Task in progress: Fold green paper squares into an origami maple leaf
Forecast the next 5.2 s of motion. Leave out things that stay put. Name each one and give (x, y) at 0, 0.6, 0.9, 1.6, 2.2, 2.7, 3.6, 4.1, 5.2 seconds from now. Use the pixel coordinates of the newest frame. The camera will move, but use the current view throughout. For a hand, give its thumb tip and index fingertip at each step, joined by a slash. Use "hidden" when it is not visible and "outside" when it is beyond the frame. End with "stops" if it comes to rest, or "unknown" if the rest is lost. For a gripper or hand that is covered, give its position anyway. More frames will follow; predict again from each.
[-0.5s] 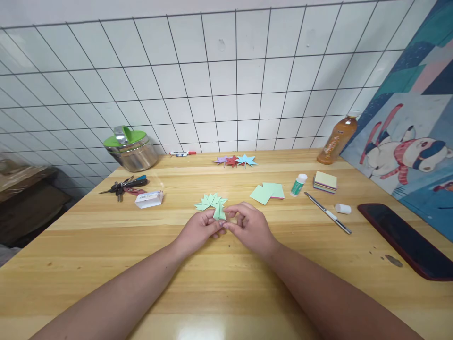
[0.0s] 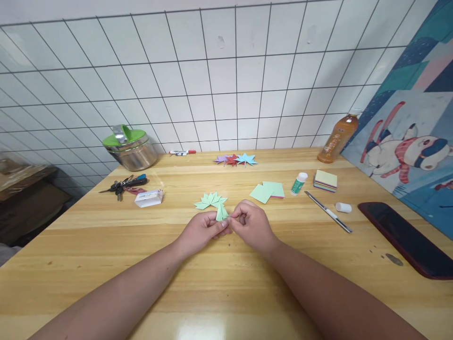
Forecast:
folded green paper piece: (222, 213) (222, 215) (221, 216) (219, 215) (229, 207) (226, 216) (228, 218) (224, 207) (229, 218)
left hand: (230, 223)/(230, 226) (230, 225)/(232, 229) (227, 223)/(230, 226) (227, 222)/(227, 227) (230, 226)/(229, 226) (230, 225)/(224, 233) (230, 228)/(233, 226) (224, 213)/(221, 218) (227, 219)/(226, 223)
right hand: (233, 219)/(234, 221) (232, 220)/(231, 221) (232, 220)/(228, 221) (231, 218)/(228, 214) (234, 209)/(235, 215) (229, 216)/(233, 220) (234, 206)/(234, 213) (234, 208)/(235, 212) (228, 222)/(225, 216)

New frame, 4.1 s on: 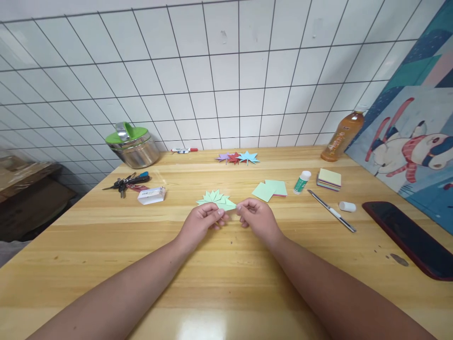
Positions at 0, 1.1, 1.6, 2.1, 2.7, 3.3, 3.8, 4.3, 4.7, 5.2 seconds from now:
folded green paper piece: (226, 205) (231, 216) (232, 221) (233, 221) (231, 218) (230, 221) stops
left hand: (226, 211)/(223, 216) (229, 217)/(228, 221) (231, 224)/(227, 221) (229, 222)/(228, 222) (228, 221)/(220, 210) (230, 222)/(222, 212) (230, 221)/(220, 210) (230, 220)/(223, 216) (228, 218)/(224, 217) (228, 216)/(227, 218)
right hand: (236, 205)/(237, 210) (230, 220)/(227, 214) (235, 210)/(228, 216) (235, 211)/(227, 215) (229, 222)/(224, 215) (231, 221)/(227, 220) (229, 217)/(225, 211) (234, 211)/(230, 214) stops

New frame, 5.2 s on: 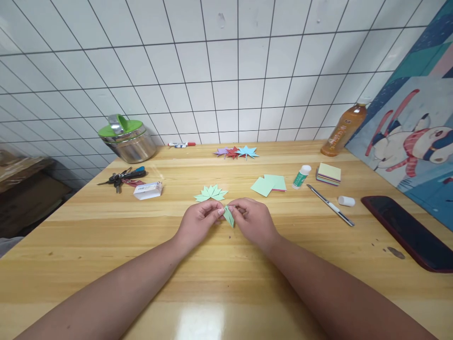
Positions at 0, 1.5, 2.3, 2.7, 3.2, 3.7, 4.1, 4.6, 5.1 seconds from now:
folded green paper piece: (229, 216) (230, 213) (229, 215) (228, 217) (224, 216) (223, 219) (222, 220) stops
right hand: (232, 208)/(227, 210) (227, 217)/(226, 204) (237, 214)/(228, 195) (234, 210)/(226, 206) (237, 213)/(225, 209) (234, 214)/(226, 216) (234, 214)/(222, 203) (229, 215)/(223, 212) (229, 217)/(224, 220)

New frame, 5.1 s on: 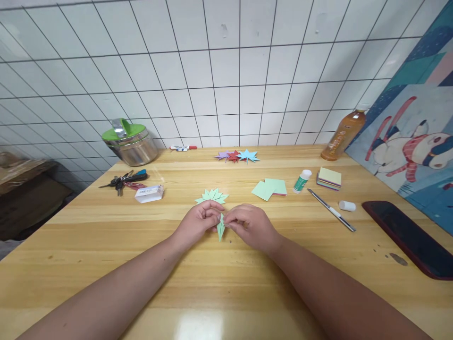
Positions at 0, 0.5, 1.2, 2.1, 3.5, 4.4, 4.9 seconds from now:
folded green paper piece: (221, 227) (221, 226) (224, 219) (223, 214) (226, 217) (223, 224) (227, 226)
left hand: (225, 216)/(223, 211) (226, 216)/(223, 208) (230, 224)/(227, 206) (232, 219)/(229, 213) (231, 221)/(226, 226) (226, 214)/(224, 219) (227, 214)/(226, 219)
right hand: (230, 222)/(225, 225) (228, 224)/(223, 221) (228, 222)/(231, 221) (228, 215)/(231, 215) (234, 206)/(232, 211) (225, 218)/(229, 223) (224, 222)/(229, 229)

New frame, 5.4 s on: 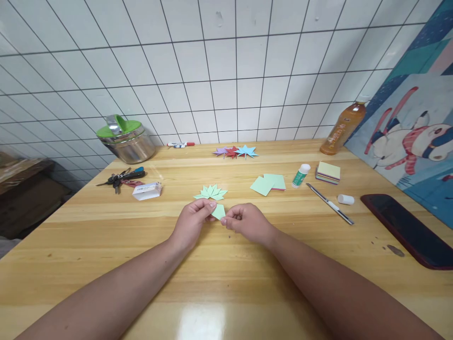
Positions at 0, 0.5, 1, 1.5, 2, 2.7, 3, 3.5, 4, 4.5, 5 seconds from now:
folded green paper piece: (219, 212) (217, 210) (227, 208) (226, 211) (227, 217) (222, 203) (220, 208) stops
left hand: (217, 203)/(217, 210) (215, 201)/(215, 207) (221, 208)/(221, 212) (226, 212)/(222, 221) (226, 214)/(224, 222) (221, 209)/(222, 213) (224, 215)/(228, 214) (230, 219)/(230, 217) (231, 220)/(231, 219) (231, 221)/(231, 222) (227, 220)/(227, 221)
right hand: (222, 221)/(227, 227) (221, 218)/(224, 222) (236, 202)/(237, 210) (233, 203)/(233, 209) (231, 208)/(237, 214) (232, 210)/(227, 198) (231, 209)/(228, 206) (229, 212)/(224, 211) (227, 214)/(229, 214) (225, 216)/(230, 216) (230, 212)/(227, 208)

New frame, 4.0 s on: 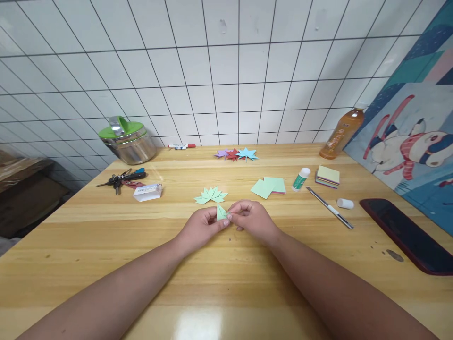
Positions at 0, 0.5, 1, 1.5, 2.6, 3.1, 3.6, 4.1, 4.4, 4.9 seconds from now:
left hand: (231, 222)/(232, 221) (231, 223)/(231, 225) (228, 222)/(227, 223) (230, 220)/(230, 222) (227, 215)/(225, 214) stops
right hand: (228, 216)/(229, 216) (226, 218)/(231, 219) (231, 214)/(228, 210) (229, 216)/(230, 215) (230, 217)/(231, 219) (229, 214)/(230, 213) (231, 216)/(227, 208) (232, 213)/(224, 204) (232, 213)/(225, 212) (226, 215)/(231, 213)

